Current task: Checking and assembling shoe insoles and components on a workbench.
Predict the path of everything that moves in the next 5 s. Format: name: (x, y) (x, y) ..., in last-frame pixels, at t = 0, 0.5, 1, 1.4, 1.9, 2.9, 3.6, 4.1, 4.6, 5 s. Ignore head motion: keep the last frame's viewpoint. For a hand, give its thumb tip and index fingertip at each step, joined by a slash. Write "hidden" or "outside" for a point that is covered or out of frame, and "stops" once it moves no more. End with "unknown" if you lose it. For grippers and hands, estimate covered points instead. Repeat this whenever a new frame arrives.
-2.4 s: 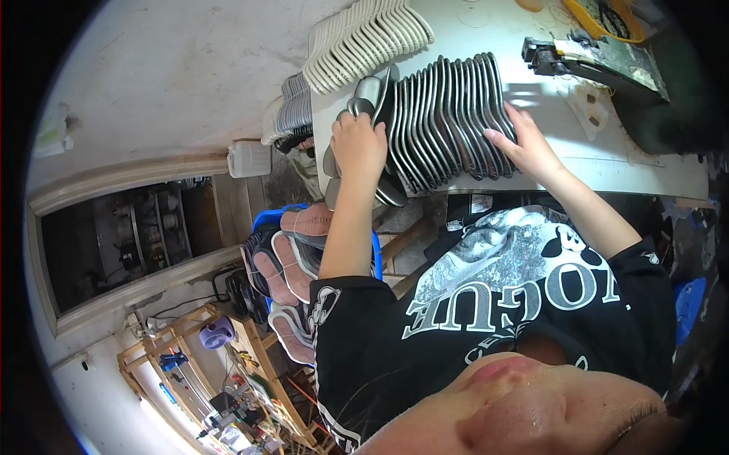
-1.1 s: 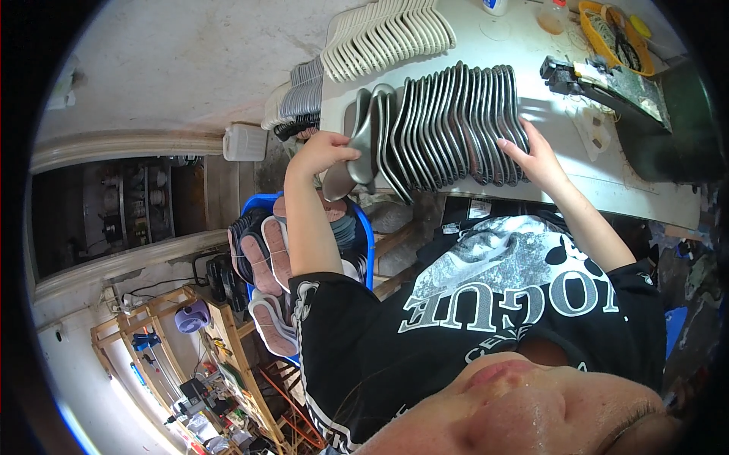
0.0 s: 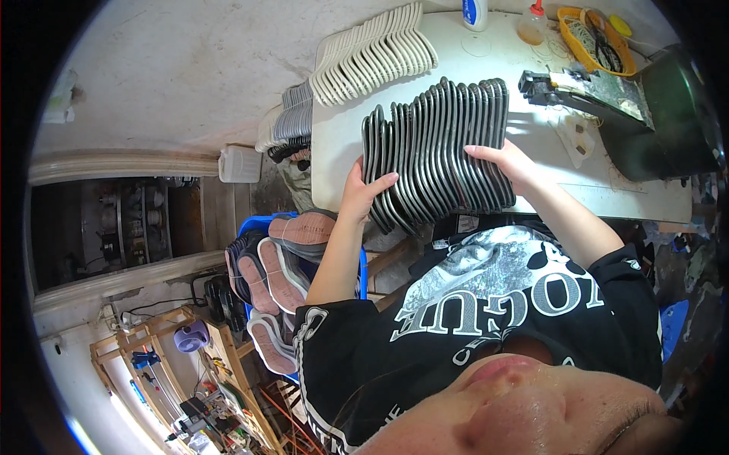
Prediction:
stack of metallic gray insoles: (437, 154) (420, 176) (432, 165) (431, 161) (431, 153) (440, 186) stops
pale rubber band: hidden hidden hidden hidden hidden hidden (436, 98) (448, 131) (425, 107) (427, 116)
left hand: (394, 178)/(374, 152) (384, 202)/(344, 143) (380, 159)/(361, 161) (390, 188)/(366, 156) (401, 180)/(346, 143) (450, 159)/(421, 124) (432, 148)/(416, 124) (421, 123)/(416, 109) (410, 105)/(416, 112) (406, 104)/(421, 102)
right hand: (469, 149)/(470, 135) (449, 187)/(457, 123) (456, 131)/(489, 139) (459, 159)/(477, 135) (471, 168)/(477, 142) (480, 160)/(474, 174) (430, 78)/(432, 75) (428, 101)/(427, 95) (434, 98)/(432, 97) (447, 129)/(451, 100)

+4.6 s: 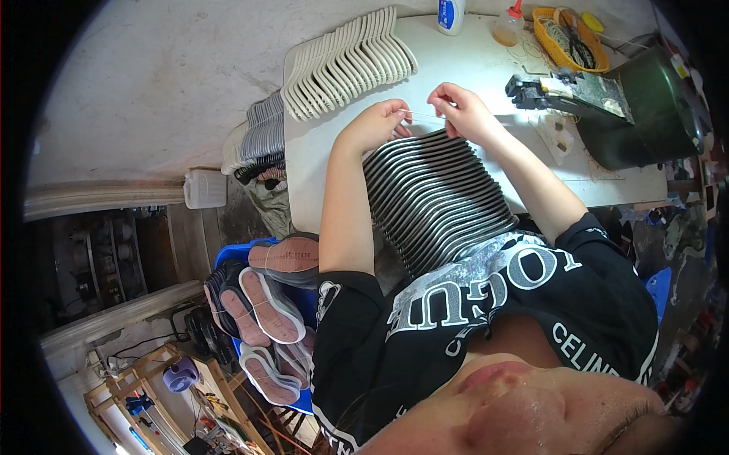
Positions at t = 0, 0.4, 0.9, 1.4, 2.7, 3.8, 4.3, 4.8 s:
stack of metallic gray insoles: (437, 202) (437, 202) (437, 202) (423, 225) (432, 220) (420, 192) (424, 198) (440, 231)
bundle of pink insoles with dark edging: hidden hidden hidden hidden (351, 343) (312, 323) (374, 90) (382, 111)
pale rubber band: (421, 117) (425, 127) (428, 144) (440, 207) (408, 230) (419, 195) (427, 203) (437, 257)
pale rubber band: hidden hidden hidden hidden hidden hidden (385, 82) (411, 96)
left hand: (405, 115)/(412, 122) (403, 115)/(417, 112) (395, 141)/(393, 147) (364, 186)/(368, 191) (355, 368)/(335, 364) (327, 372)/(283, 353) (372, 129)/(358, 88) (410, 283)/(384, 261)
right hand: (433, 107)/(429, 105) (446, 140)/(448, 108) (456, 167)/(454, 126) (501, 249)/(490, 191) (487, 248)/(489, 217) (485, 225)/(483, 189) (482, 242)/(485, 193) (499, 278)/(493, 224)

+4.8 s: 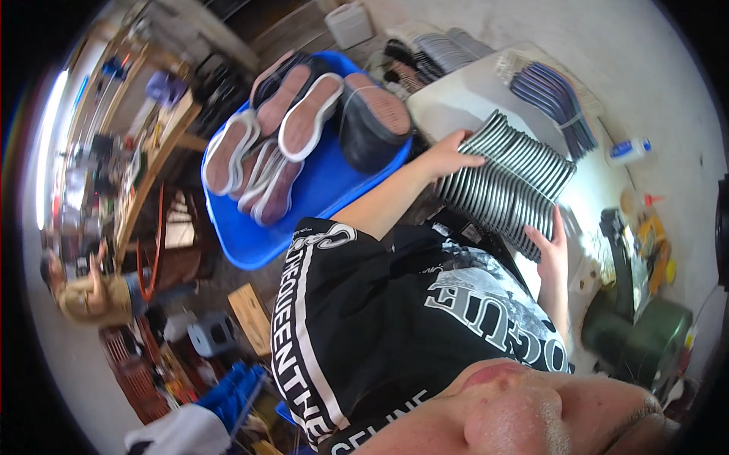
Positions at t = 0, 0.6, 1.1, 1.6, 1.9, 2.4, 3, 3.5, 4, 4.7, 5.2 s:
stack of metallic gray insoles: (505, 182) (324, 205) (322, 196) (356, 146) (356, 146) (356, 146) (356, 146) (356, 146) (356, 146) (356, 146) hidden
bundle of pink insoles with dark edging: (552, 105) (552, 105) (552, 105) (555, 84) (548, 91) (533, 118) (520, 147) (496, 117) (510, 131) (523, 155) (506, 133)
pale rubber band: (513, 172) (306, 193) (306, 171) hidden hidden hidden hidden hidden hidden hidden hidden
pale rubber band: (573, 119) (573, 119) (573, 119) (576, 103) (568, 107) (556, 125) (562, 167) hidden hidden (632, 166) (632, 166)
pink insole with dark edging: hidden hidden hidden hidden (580, 80) (579, 118) (571, 142) (551, 104) (585, 129) (613, 161) (586, 137)
left hand: (483, 161)/(477, 138) (277, 208)/(282, 195) (277, 178)/(285, 184) (469, 75)/(457, 58) (550, 61)/(533, 64) (573, 101)/(539, 77) (576, 134)/(574, 143) (557, 96)/(554, 99) (585, 148)/(579, 106) (605, 181)/(610, 123) (596, 140)/(586, 119)
right hand: (529, 231)/(553, 205) (353, 226)/(353, 175) (391, 159)/(395, 138) (573, 102)/(599, 97) (572, 124)/(593, 112) (574, 154)/(583, 145) (584, 192)/(587, 195) (596, 183)/(597, 186) (623, 149)/(628, 142) (637, 183)/(637, 183) (580, 349)/(590, 340)

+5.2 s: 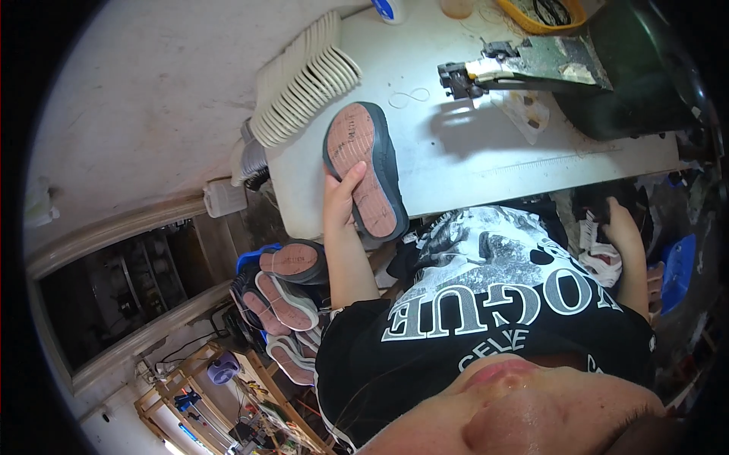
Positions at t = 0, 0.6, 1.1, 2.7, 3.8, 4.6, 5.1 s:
bundle of pink insoles with dark edging: (364, 168) (358, 172) (362, 150) stops
pink insole with dark edging: (360, 168) (350, 168) (436, 119) (476, 55) (498, 47) (481, 24) (466, 19)
left hand: (362, 167)/(342, 145) (366, 167)/(311, 144) (428, 108)/(371, 83) (444, 22)/(433, 17) (475, 12)/(464, 13) (480, 23)/(482, 4) (474, 17)/(459, 12)
right hand: (608, 223)/(608, 200) (498, 203)/(487, 184) (448, 152)/(434, 128) (525, 110)/(506, 129) (520, 47)/(513, 66) (495, 31)/(481, 45) (491, 25)/(471, 37)

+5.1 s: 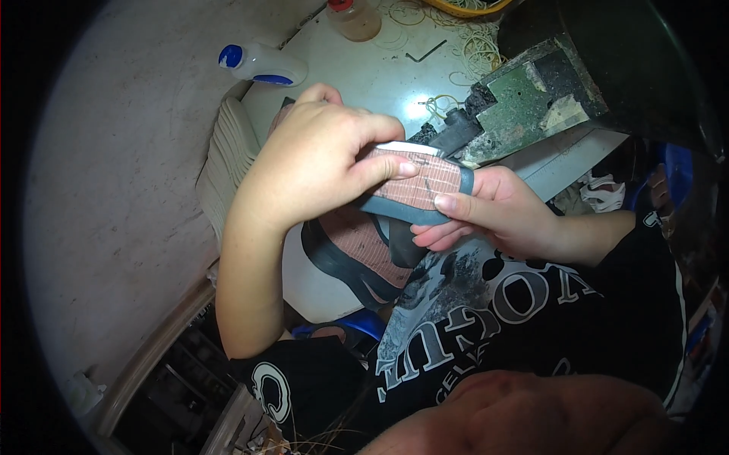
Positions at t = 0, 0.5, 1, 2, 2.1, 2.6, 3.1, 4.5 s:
pink insole with dark edging: (399, 180) (388, 229) (469, 218) (405, 162) (410, 164) (399, 171) (434, 202) (403, 236)
pink insole with dark edging: (362, 241) (362, 241) (362, 241) (362, 241) (362, 241) (362, 241) (362, 241) (307, 327)
left hand: (410, 171)/(382, 154) (427, 209)/(399, 224) (459, 236)/(445, 276) (407, 182)/(374, 159) (397, 171)/(357, 121) (401, 193)/(377, 170) (454, 240)/(432, 257) (296, 341)/(281, 326)
right hand: (443, 198)/(415, 206) (454, 208)/(440, 232) (501, 289)/(489, 277) (444, 260)/(434, 261) (442, 247)/(428, 251) (437, 210)/(415, 224) (463, 290)/(456, 265) (455, 348)/(466, 318)

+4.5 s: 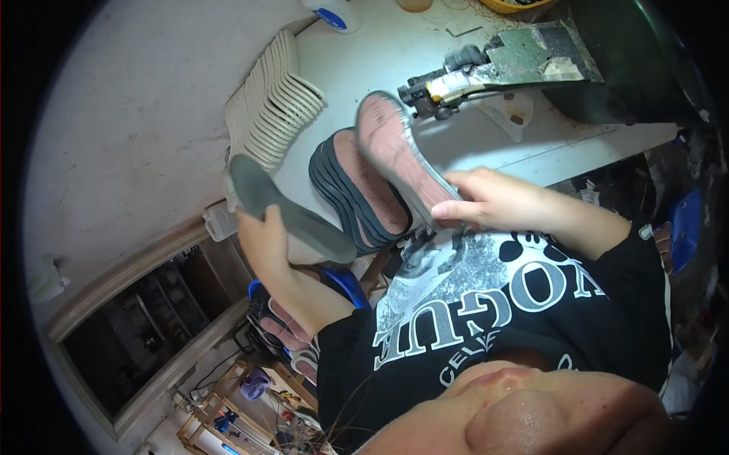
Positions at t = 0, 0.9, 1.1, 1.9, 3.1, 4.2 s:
pink insole with dark edging: (287, 216) (432, 156) (407, 147) (425, 89) (397, 131) (459, 138)
left hand: (273, 212)/(263, 200) (409, 119)/(412, 87) (413, 96)/(396, 69) (404, 6)/(405, 14) (447, 81)/(415, 84) (443, 55)/(412, 89)
right hand: (442, 223)/(456, 203) (457, 144)/(430, 148) (451, 147)/(469, 162) (470, 90)/(460, 112) (470, 73)/(457, 98) (496, 172)/(481, 167)

